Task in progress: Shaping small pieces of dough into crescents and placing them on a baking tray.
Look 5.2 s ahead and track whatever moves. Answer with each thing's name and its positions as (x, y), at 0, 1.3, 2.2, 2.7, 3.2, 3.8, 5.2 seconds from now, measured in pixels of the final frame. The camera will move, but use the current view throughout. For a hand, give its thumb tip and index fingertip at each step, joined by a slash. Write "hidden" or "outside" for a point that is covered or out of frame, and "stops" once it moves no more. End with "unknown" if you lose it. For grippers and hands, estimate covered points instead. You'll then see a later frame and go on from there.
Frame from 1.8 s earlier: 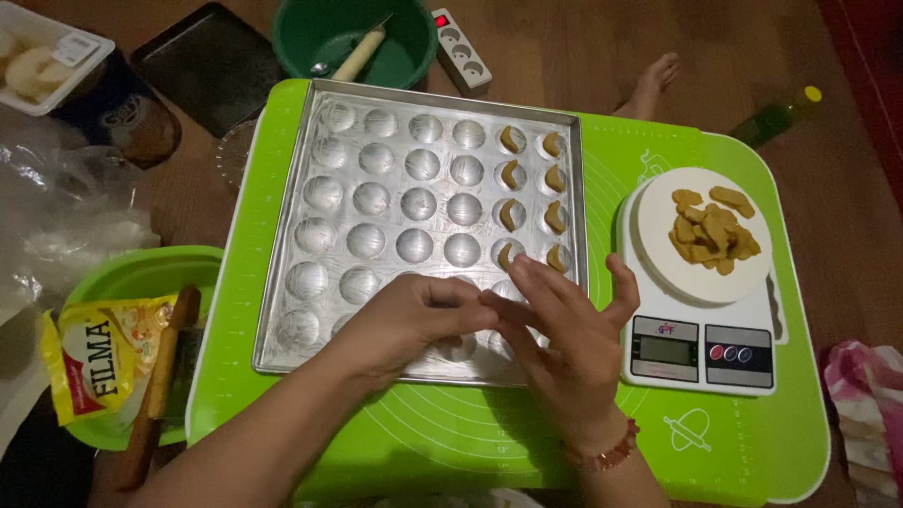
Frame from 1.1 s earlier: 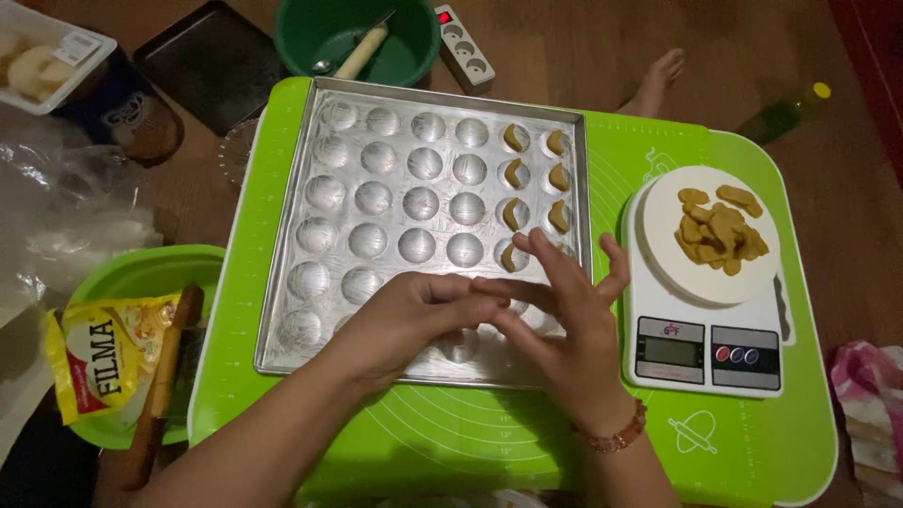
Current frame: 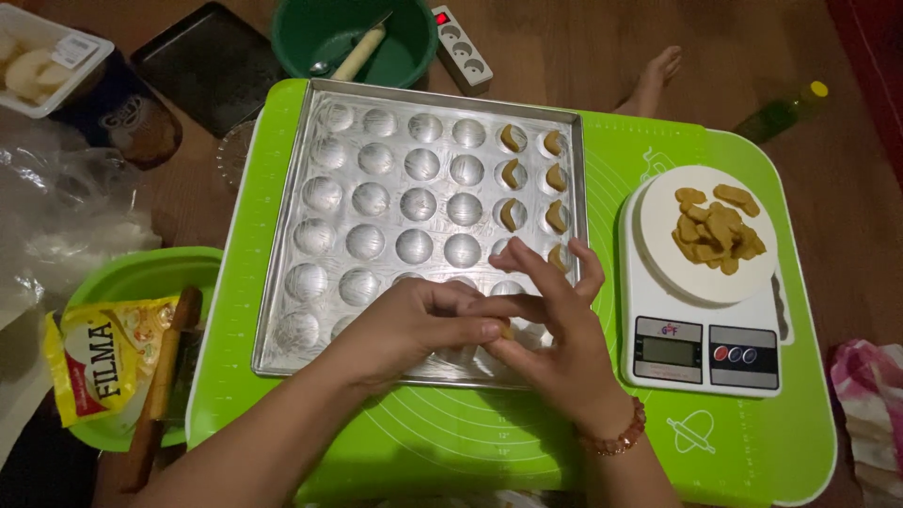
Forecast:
small tan dough piece: (505, 330) (499, 293) (495, 285) (489, 288) (495, 288) (505, 305) hidden
left hand: (494, 333)/(494, 334) (479, 292)/(502, 304) (482, 300)/(486, 286) (470, 282)/(483, 287) (476, 289)/(489, 287) (487, 316)/(486, 300) (457, 328)/(507, 292)
right hand: (481, 339)/(515, 242) (492, 307)/(553, 239) (511, 299)/(541, 242) (510, 299)/(544, 238) (527, 288)/(545, 232) (528, 299)/(523, 261) (504, 323)/(515, 306)

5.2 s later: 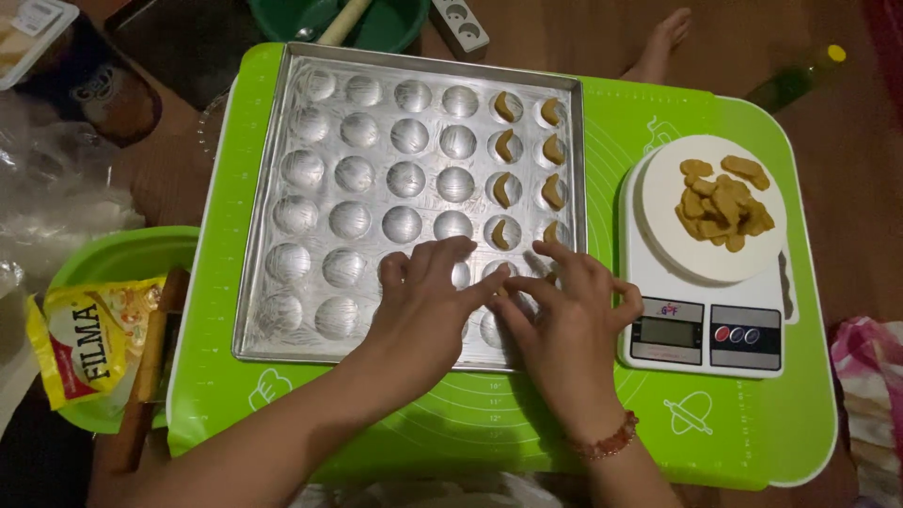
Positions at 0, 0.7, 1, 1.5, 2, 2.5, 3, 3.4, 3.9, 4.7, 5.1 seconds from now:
small tan dough piece: hidden hidden hidden (750, 211) (526, 292) (497, 277) hidden hidden hidden hidden hidden
left hand: (450, 310)/(503, 272) (447, 304)/(495, 250) (442, 297)/(485, 254) (455, 290)/(484, 264) (503, 311)/(515, 280) (477, 275)/(478, 265) (484, 291)/(495, 287) (481, 302)/(495, 298) (485, 302)/(493, 297) (492, 325)/(487, 326) (490, 329)/(512, 315)
right hand: (499, 304)/(511, 287) (504, 303)/(516, 286) (747, 251)/(752, 242) (752, 229)/(762, 220) (549, 302)/(538, 279) (500, 304)/(526, 239) (498, 302)/(513, 258) (483, 312)/(507, 262) (493, 307)/(517, 268) (486, 320)/(512, 261) (478, 339)/(503, 267)

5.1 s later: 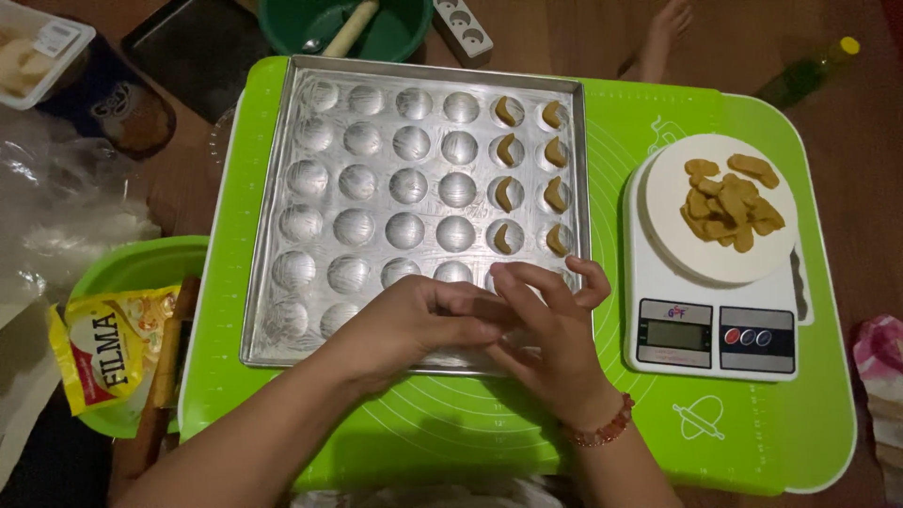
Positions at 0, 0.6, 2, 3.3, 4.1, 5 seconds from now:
small tan dough piece: hidden (516, 326) (508, 304) hidden (495, 293) (500, 306)
left hand: (491, 336)/(514, 322) (494, 315)/(520, 316) (486, 293)/(492, 322) (487, 294)/(502, 300) (486, 301)/(499, 258) (485, 303)/(486, 282)
right hand: (481, 345)/(502, 274) (481, 333)/(535, 246) (497, 310)/(551, 240) (506, 300)/(541, 260) (513, 319)/(551, 256) (505, 336)/(536, 291)

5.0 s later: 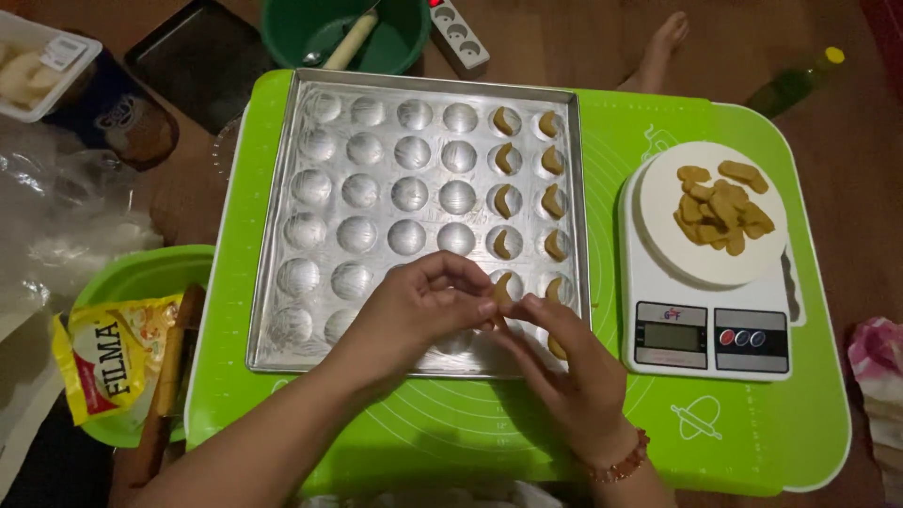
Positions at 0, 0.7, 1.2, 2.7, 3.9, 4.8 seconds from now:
small tan dough piece: (501, 310) (498, 317) (523, 331) stops
small tan dough piece: hidden hidden hidden hidden (713, 183) (487, 248)
left hand: (485, 308)/(486, 287) (486, 307)/(484, 285) (516, 322)/(507, 312) (448, 290)/(447, 269) (486, 306)/(491, 278) (489, 271)/(484, 253)
right hand: (506, 339)/(535, 295) (588, 352)/(641, 318) (600, 354)/(620, 325) (654, 341)/(669, 321) (739, 201)/(716, 163) (501, 252)/(498, 220)

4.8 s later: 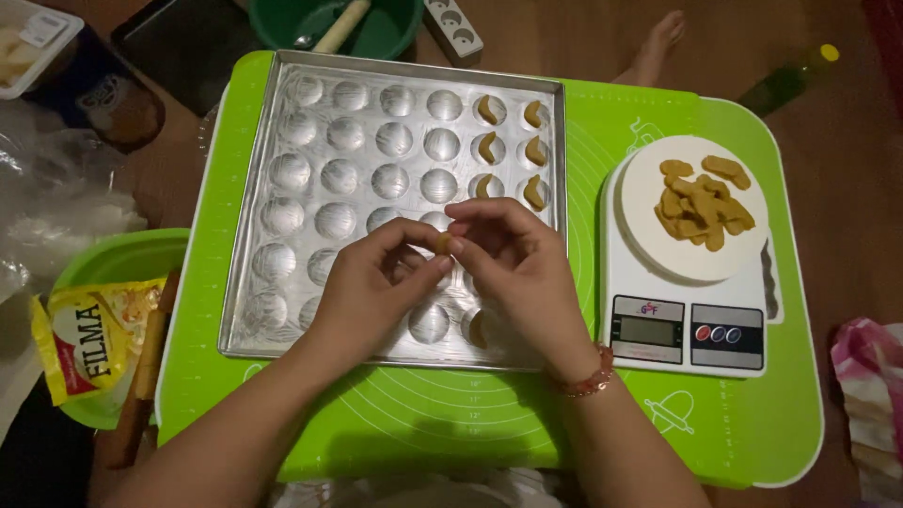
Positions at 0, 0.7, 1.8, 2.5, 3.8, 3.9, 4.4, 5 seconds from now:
small tan dough piece: (443, 244) (438, 263) hidden hidden (430, 257) (433, 256) (439, 260) (415, 241)
left hand: (445, 267)/(443, 249) (418, 261)/(423, 267) (420, 264)/(439, 264) (425, 269)/(447, 271) (403, 236)/(440, 260) (383, 222)/(444, 252) (427, 255)/(451, 231) (394, 234)/(430, 215)
right hand: (454, 248)/(453, 215) (439, 272)/(435, 229) (430, 276)/(441, 215) (427, 276)/(449, 200) (439, 266)/(510, 173) (436, 270)/(513, 173) (446, 266)/(515, 181) (417, 285)/(468, 223)

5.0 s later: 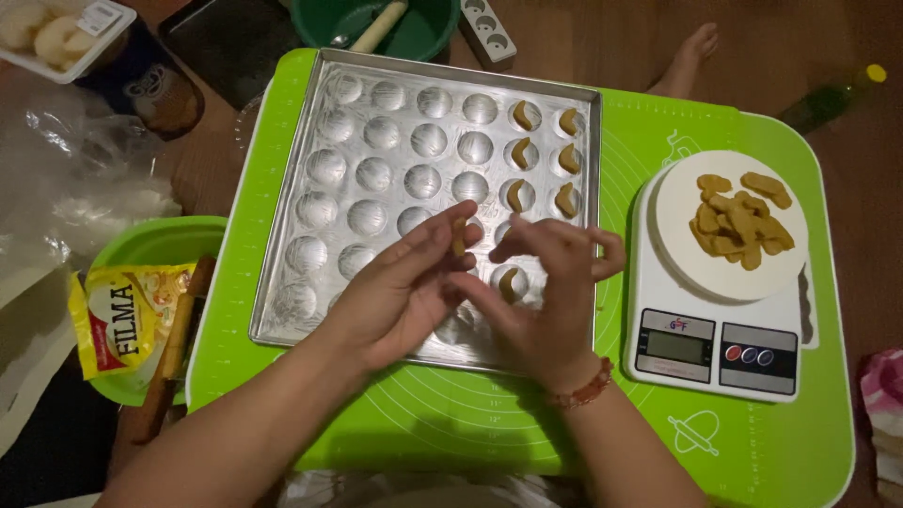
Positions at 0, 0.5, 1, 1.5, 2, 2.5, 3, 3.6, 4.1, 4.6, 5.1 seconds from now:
small tan dough piece: (459, 237) (471, 227) (462, 221) (499, 107) (500, 121) (488, 111) stops
small tan dough piece: (753, 182) (753, 182) (753, 182) (753, 182) (753, 182) (753, 182) (755, 187) (494, 256) hidden hidden hidden
left hand: (434, 230)/(469, 212) (448, 239)/(475, 235) (454, 225)/(463, 214) (501, 111)/(485, 114) (499, 116)/(481, 96) (507, 167)/(498, 178) (507, 284)/(509, 266) (488, 268)/(497, 241) (484, 255)/(497, 250) stops
right hand: (454, 282)/(513, 222) (476, 258)/(517, 228) (507, 295)/(662, 221) (629, 243)/(762, 199) (655, 261)/(720, 198) unknown

